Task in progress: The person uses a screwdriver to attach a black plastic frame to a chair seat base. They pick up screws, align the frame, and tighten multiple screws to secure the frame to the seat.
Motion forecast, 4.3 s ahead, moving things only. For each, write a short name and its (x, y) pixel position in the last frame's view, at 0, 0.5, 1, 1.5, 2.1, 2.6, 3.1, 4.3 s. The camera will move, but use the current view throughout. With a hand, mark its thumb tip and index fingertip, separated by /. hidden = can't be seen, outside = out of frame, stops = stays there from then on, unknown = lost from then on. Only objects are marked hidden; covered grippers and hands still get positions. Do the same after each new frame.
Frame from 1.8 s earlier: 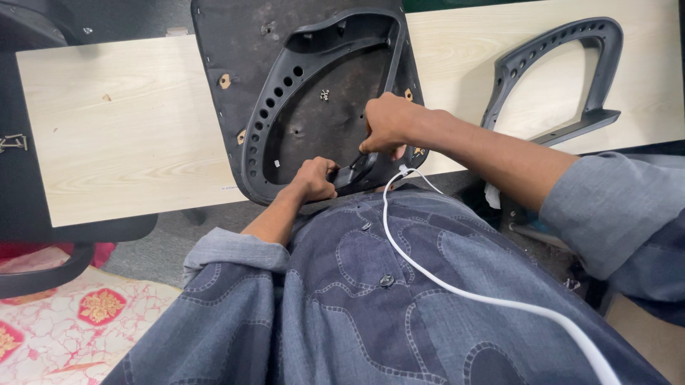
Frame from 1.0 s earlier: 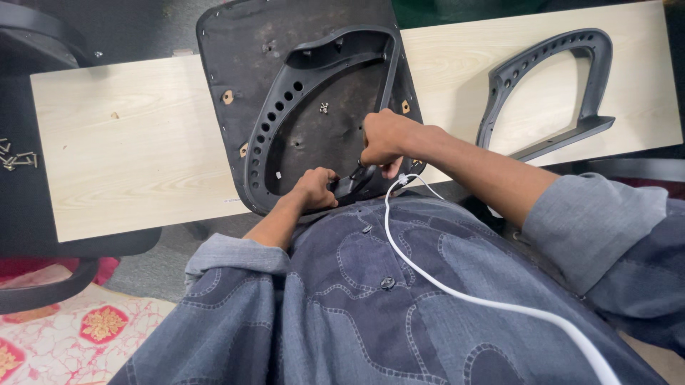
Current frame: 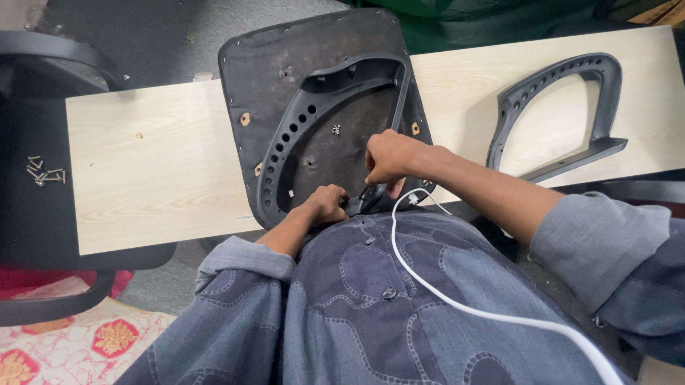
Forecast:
right hand: (374, 180)/(378, 172) (375, 188)/(368, 175) (377, 186)/(367, 172) (368, 185)/(381, 181) (378, 185)/(363, 175) (366, 179)/(376, 178) (371, 183)/(372, 181) (371, 181)/(389, 186)

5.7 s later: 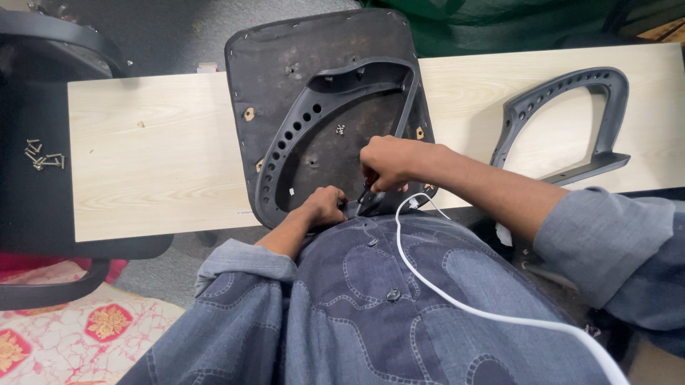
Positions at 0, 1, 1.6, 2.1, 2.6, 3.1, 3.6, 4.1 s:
right hand: (376, 187)/(370, 177) (373, 191)/(371, 180) (383, 192)/(378, 181) (374, 194)/(397, 191) (390, 195)/(382, 189) (370, 197)/(391, 198) (380, 194)/(377, 185) (370, 189)/(386, 197)

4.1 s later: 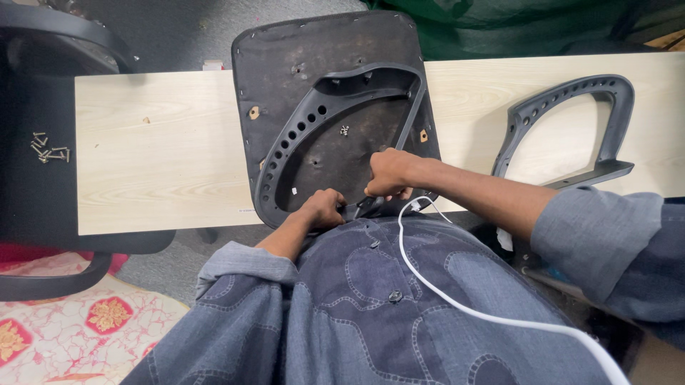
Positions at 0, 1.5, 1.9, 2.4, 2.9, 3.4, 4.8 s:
right hand: (372, 190)/(388, 198) (388, 199)/(383, 191) (371, 201)/(392, 203) (388, 199)/(379, 190) (369, 192)/(392, 200) (387, 203)/(385, 192) (382, 198)/(376, 187)

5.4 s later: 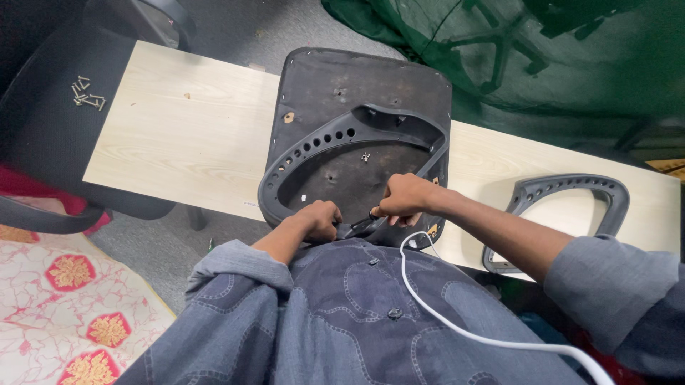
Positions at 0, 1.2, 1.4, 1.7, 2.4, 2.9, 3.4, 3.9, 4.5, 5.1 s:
right hand: (376, 211)/(393, 220) (386, 225)/(375, 212) (381, 227)/(375, 213) (375, 218)/(384, 219) (374, 214)/(376, 209) (374, 223)/(372, 204) (372, 223)/(373, 212) (384, 220)/(376, 215) (375, 219)/(397, 230) (372, 224)/(371, 213)

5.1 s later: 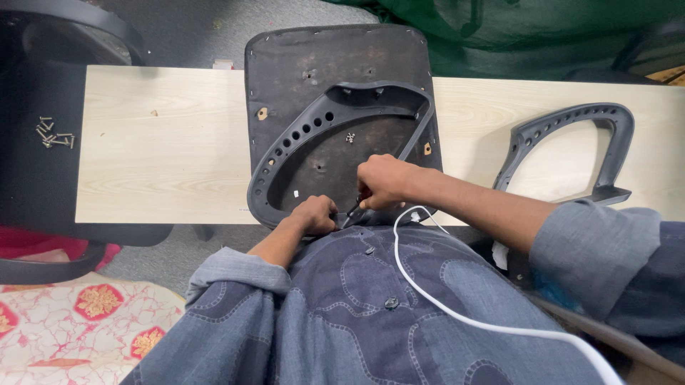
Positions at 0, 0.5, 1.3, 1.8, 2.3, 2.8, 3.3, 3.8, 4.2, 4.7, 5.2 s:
red and black screwdriver: (359, 202) (361, 201) (361, 207) (359, 203) (359, 206) (361, 203) (369, 189) (410, 185) (415, 189) stops
black plastic armrest frame: (315, 123) (316, 123) (316, 123) (317, 122) (317, 122) (316, 120) (318, 120) (318, 124) (329, 134) stops
left hand: (335, 230)/(335, 212) (336, 230)/(335, 212) (337, 231)/(336, 212) (337, 229)/(337, 210) (335, 227)/(336, 209) (334, 223)/(336, 208) (336, 225)/(336, 211) (334, 213)/(333, 204) (346, 179)/(347, 179) (350, 156)/(347, 153) (349, 151)/(344, 149)
right hand: (365, 206)/(363, 194) (375, 206)/(370, 196) (375, 202)/(381, 200) (372, 203)/(365, 194) (371, 198)/(377, 191) (372, 203)/(367, 194) (374, 190)/(379, 184) (410, 194)/(412, 179) (418, 198)/(419, 184) stops

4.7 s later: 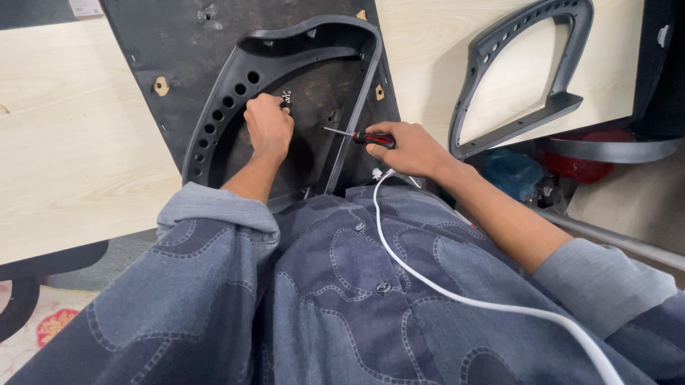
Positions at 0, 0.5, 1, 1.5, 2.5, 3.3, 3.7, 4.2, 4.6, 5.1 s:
small metal screw: hidden hidden hidden hidden hidden (320, 119) (298, 105) (292, 111) (300, 106) (309, 110)
left hand: (284, 109)/(280, 105) (282, 103)/(275, 101) (282, 115)/(268, 110) (276, 106)/(280, 103) (281, 123)/(277, 115) (317, 121)/(323, 117) (290, 105)/(299, 106) (282, 100)/(293, 107) (290, 98)/(301, 103) (301, 102)/(309, 107)
right hand: (370, 150)/(370, 131) (371, 151)/(372, 134) (371, 153)/(372, 135) (375, 158)/(374, 140) (376, 154)/(375, 136) (374, 141)/(372, 119) (376, 146)/(371, 119) (374, 153)/(366, 125) (383, 153)/(375, 123) (388, 150)/(384, 132)

